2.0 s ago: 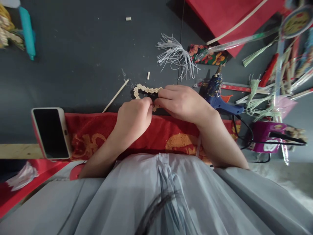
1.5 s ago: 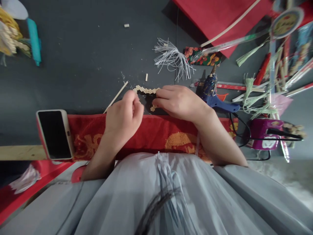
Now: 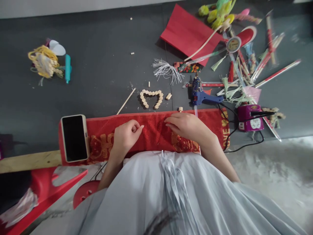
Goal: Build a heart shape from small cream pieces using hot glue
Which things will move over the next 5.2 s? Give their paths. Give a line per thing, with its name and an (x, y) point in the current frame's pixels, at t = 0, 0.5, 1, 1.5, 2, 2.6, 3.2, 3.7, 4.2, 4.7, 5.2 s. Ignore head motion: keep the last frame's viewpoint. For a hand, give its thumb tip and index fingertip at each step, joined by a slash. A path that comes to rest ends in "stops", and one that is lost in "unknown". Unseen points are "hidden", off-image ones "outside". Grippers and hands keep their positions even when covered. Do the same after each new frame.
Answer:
left hand: (141, 127)/(137, 130) (136, 124)/(138, 123) (138, 115)/(135, 97) (146, 111)/(142, 83) (146, 109)/(143, 83) (146, 108)/(143, 84) (145, 109)/(143, 85) (150, 110)/(145, 87) (146, 111)/(144, 88) stops
right hand: (169, 124)/(166, 125) (168, 123)/(165, 124) (164, 110)/(165, 100) (159, 109)/(162, 85) stops

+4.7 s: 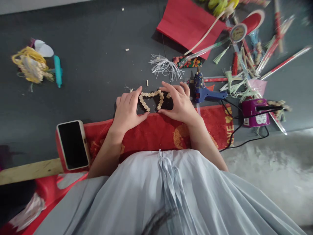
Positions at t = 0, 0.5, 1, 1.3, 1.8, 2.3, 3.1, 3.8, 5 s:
left hand: (146, 112)/(142, 88) (146, 111)/(142, 88) (146, 112)/(142, 89) (147, 113)/(141, 88) (147, 114)/(140, 87) (147, 114)/(140, 89) (148, 111)/(143, 95) stops
right hand: (158, 109)/(161, 82) (158, 109)/(160, 82) (157, 109)/(160, 84) (164, 106)/(166, 85) (170, 113)/(157, 102) (173, 110)/(160, 110) (169, 107)/(158, 93) (161, 110)/(161, 84) (162, 108)/(160, 84)

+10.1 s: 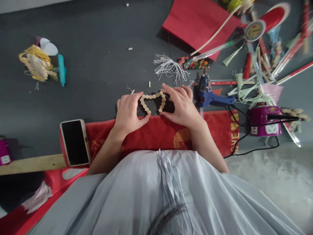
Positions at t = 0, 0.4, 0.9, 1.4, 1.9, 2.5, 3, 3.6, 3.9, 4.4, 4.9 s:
left hand: (146, 113)/(143, 94) (147, 114)/(143, 94) (147, 114)/(144, 94) (147, 114)/(143, 94) (143, 111)/(142, 92) (129, 101)/(135, 99) (134, 103)/(140, 100) (134, 106)/(142, 101) (133, 108)/(142, 102) (133, 106)/(144, 105) (134, 107)/(143, 106)
right hand: (163, 111)/(161, 85) (163, 111)/(161, 85) (163, 112)/(161, 86) (162, 111)/(161, 86) (164, 109)/(152, 97) (171, 104)/(163, 93) (172, 103)/(164, 96) (174, 103)/(165, 98) (173, 104)/(165, 99) (174, 105)/(165, 102) (174, 104)/(164, 103)

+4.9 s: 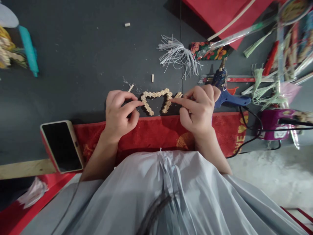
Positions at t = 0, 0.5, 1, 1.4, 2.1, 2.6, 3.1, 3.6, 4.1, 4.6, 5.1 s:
left hand: (132, 107)/(144, 106) (134, 110)/(146, 110) (135, 110)/(146, 110) (135, 110)/(145, 110) (135, 110)/(148, 110) (135, 109)/(147, 110) (134, 110)/(147, 110) (135, 110)/(147, 110) (138, 109)/(144, 107) (136, 108)/(143, 97) (137, 107)/(143, 97)
right hand: (181, 105)/(169, 102) (182, 105)/(170, 104) (180, 108)/(167, 106) (179, 108)/(167, 106) (178, 108)/(167, 106) (178, 108)/(167, 106) (179, 108)/(167, 106) (179, 109)/(167, 106) (174, 104)/(172, 95) (172, 103)/(171, 98) (173, 101)/(172, 97)

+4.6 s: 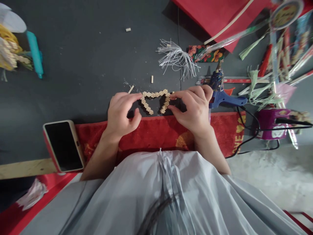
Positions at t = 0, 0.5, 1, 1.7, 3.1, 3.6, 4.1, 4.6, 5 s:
heart outline of small cream pieces: (156, 100) (155, 100) (159, 98) (160, 96) (160, 96) (161, 96) (155, 100) stops
left hand: (136, 108)/(143, 97) (137, 107)/(143, 98) (157, 101)/(159, 92) (160, 95)/(156, 95) (162, 95)/(157, 95) (162, 96)/(159, 95) (131, 99)/(141, 88) (149, 114)/(145, 88) (148, 113)/(146, 89)
right hand: (171, 103)/(170, 98) (172, 101)/(171, 97) (173, 101)/(171, 96) (171, 99)/(171, 97) (170, 100)/(170, 97) (173, 101)/(171, 96) (178, 104)/(173, 95) (166, 112)/(168, 86) (163, 111)/(167, 86)

